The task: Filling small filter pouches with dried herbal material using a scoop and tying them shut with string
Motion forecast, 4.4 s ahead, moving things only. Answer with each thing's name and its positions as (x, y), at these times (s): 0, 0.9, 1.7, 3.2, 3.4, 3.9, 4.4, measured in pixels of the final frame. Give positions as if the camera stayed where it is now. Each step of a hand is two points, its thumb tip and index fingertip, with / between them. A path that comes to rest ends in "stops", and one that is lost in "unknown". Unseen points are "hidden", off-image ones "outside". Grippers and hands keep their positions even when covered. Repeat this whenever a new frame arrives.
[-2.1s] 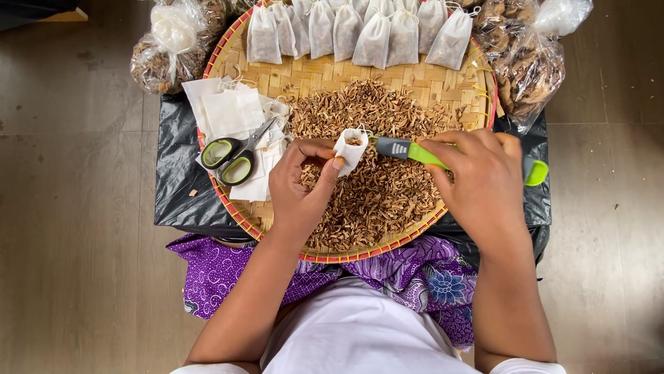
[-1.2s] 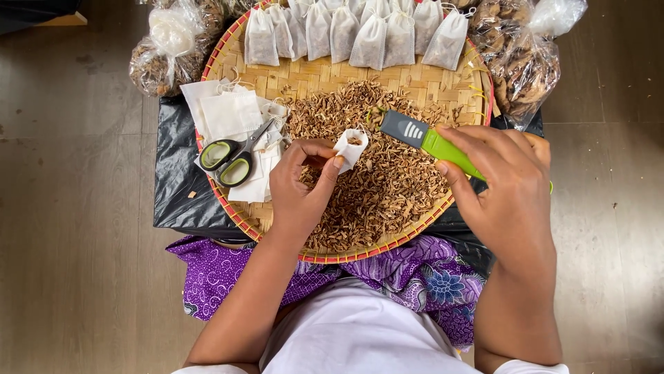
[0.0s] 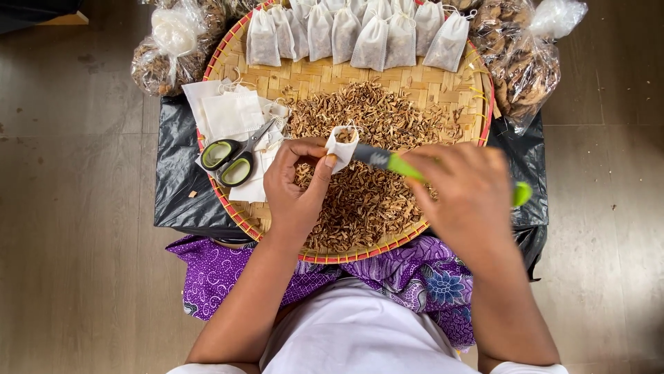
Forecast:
green and grey measuring scoop: (434, 172) (426, 164) (455, 159) (418, 162) stops
white drawstring filter pouch: (341, 149) (341, 149) (349, 154) (362, 162) (361, 162) (361, 164) (352, 163)
left hand: (332, 161)/(324, 155) (332, 157)/(325, 155) (340, 162)/(330, 158) (346, 163)/(342, 161) (344, 161)/(340, 159) (342, 163)/(339, 163) (348, 172)/(340, 142)
right hand: (412, 170)/(405, 150) (404, 168)/(402, 146) (435, 162)/(430, 136) (384, 156)/(386, 158) (384, 157)/(384, 159) (385, 158)/(385, 164) (371, 161)/(373, 168)

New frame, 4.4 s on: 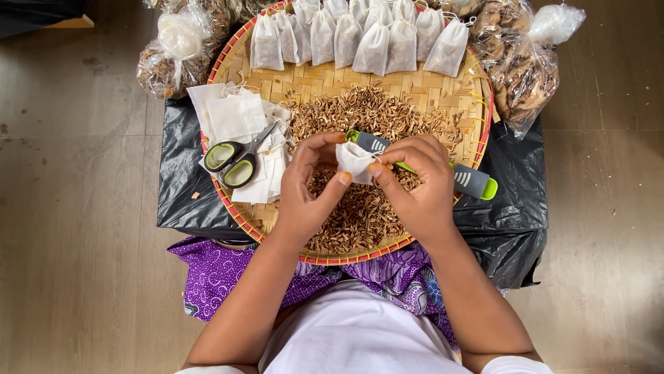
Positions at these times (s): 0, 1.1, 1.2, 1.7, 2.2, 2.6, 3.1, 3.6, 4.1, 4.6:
white drawstring filter pouch: (356, 163) (356, 182) (350, 185) (360, 196) (346, 198) (343, 195) (343, 195) (349, 188) (344, 187) (350, 191)
left hand: (352, 172)/(344, 142) (354, 171)/(353, 171) (353, 171)/(351, 170) (358, 181)/(362, 178) (363, 184)/(364, 181) (366, 191)/(367, 190) (360, 179)/(356, 183) (354, 168)/(354, 169) (343, 164)/(346, 165) (356, 174)/(356, 170)
right hand: (374, 161)/(376, 168) (365, 165)/(366, 164) (380, 155)/(384, 154) (379, 148)/(377, 146) (381, 161)/(377, 161) (376, 159)/(368, 147) (370, 171)/(360, 172) (369, 177)/(367, 176) (393, 173)/(390, 165) (370, 165)/(367, 163)

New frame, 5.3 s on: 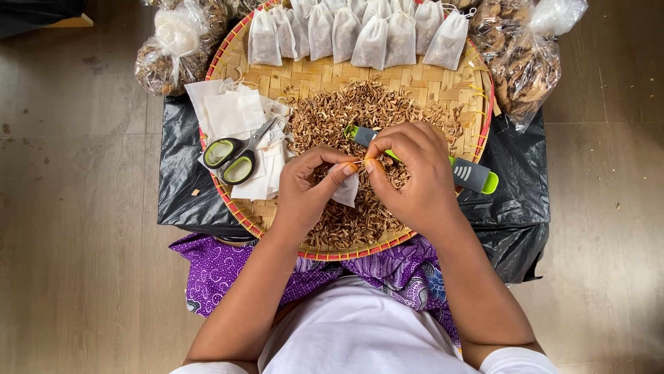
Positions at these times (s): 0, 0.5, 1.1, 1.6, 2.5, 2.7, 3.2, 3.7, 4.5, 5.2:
white drawstring filter pouch: (347, 188) (347, 187) (348, 183) (351, 184) (349, 183) (350, 182) (360, 176) (367, 172) stops
left hand: (351, 169)/(352, 165) (350, 166)/(351, 164) (349, 163)/(350, 162) (353, 164)/(353, 161) (345, 162)/(346, 161) (347, 161)/(348, 159) (358, 165)/(357, 163) (365, 167)/(365, 164) (370, 164)/(356, 148) (368, 163)/(368, 157)
right hand: (369, 161)/(370, 159) (370, 167)/(369, 162) (391, 163)/(392, 151) (371, 158)/(371, 157) (360, 180)/(361, 171) (371, 174)/(370, 170) (361, 164)/(364, 161) (386, 162)/(385, 160) (377, 160)/(379, 156) (378, 158)/(383, 154)

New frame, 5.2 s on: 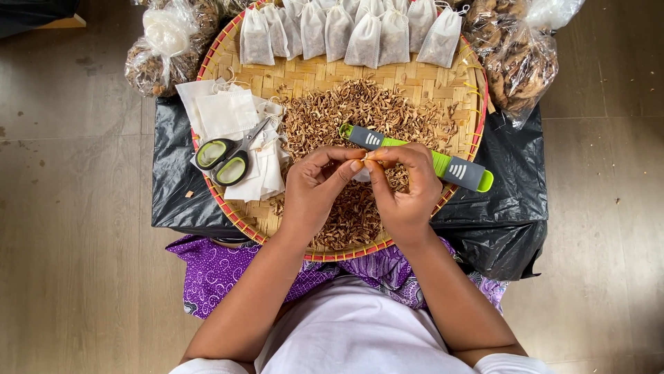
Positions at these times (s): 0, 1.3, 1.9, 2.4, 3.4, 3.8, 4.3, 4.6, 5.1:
white drawstring filter pouch: (363, 173) (367, 176) (361, 186) (352, 183) (363, 185) (361, 188) (365, 188) (370, 187) (368, 180)
left hand: (361, 163)/(362, 156) (364, 167)/(363, 152) (359, 165)/(359, 163) (350, 168)/(349, 166) (357, 168)/(355, 166) (343, 159)/(343, 158) (359, 166)/(358, 159) (359, 171)/(364, 163) (359, 160)/(365, 157)
right hand: (371, 157)/(376, 153) (370, 160)/(369, 161) (372, 163)/(372, 162) (372, 166)/(371, 164) (370, 164)/(367, 164) (362, 171)/(365, 168) (371, 169)/(373, 169) (379, 163)/(378, 177) (378, 162)/(392, 166)

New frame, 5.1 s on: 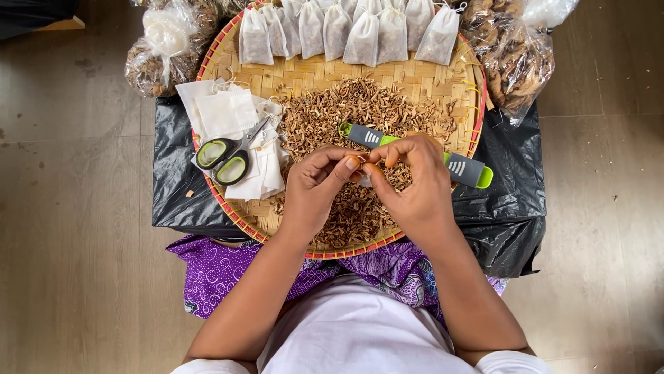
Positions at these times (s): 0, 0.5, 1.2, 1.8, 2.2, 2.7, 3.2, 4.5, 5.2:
left hand: (355, 160)/(360, 156) (359, 167)/(359, 160) (357, 163)/(355, 157) (365, 171)/(362, 162) (351, 161)/(349, 158) (355, 167)/(355, 166) (360, 167)/(361, 165) (352, 163)/(348, 159) (366, 168)/(365, 155)
right hand: (374, 161)/(387, 165) (371, 160)/(387, 142) (367, 165)/(379, 137) (368, 170)/(380, 137) (366, 167)/(377, 140) (374, 165)/(374, 162) (361, 169)/(364, 159) (361, 169)/(373, 155) (377, 155)/(380, 161)

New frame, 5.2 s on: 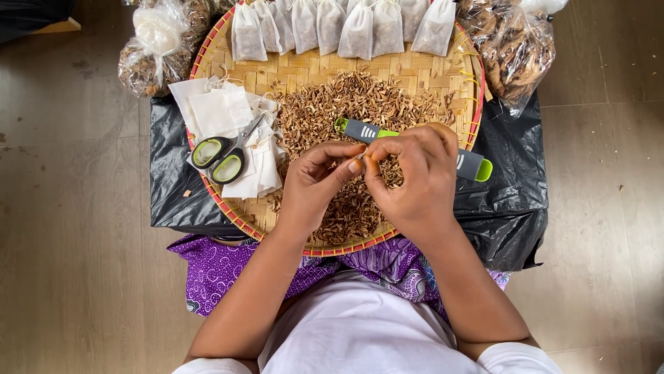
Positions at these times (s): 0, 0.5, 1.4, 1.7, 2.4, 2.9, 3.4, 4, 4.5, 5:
white drawstring filter pouch: hidden hidden (363, 183) (365, 180) (360, 186) (364, 177) (368, 166) (352, 162) (354, 165) (357, 168)
left hand: (362, 164)/(361, 150) (351, 155)/(353, 150) (358, 171)/(357, 166) (354, 168)/(356, 163) (353, 167)/(352, 162) (360, 162)/(347, 130) (361, 154)/(362, 139) (340, 148)/(343, 144) (348, 153)/(353, 148) (350, 157)/(350, 153)
right hand: (372, 150)/(375, 156) (365, 154)/(364, 157) (370, 167)/(367, 173) (372, 168)/(367, 168) (365, 173)/(367, 160) (372, 150)/(373, 148) (376, 147)/(377, 142) (362, 151)/(362, 141) (361, 154)/(364, 153) (363, 153)/(361, 152)

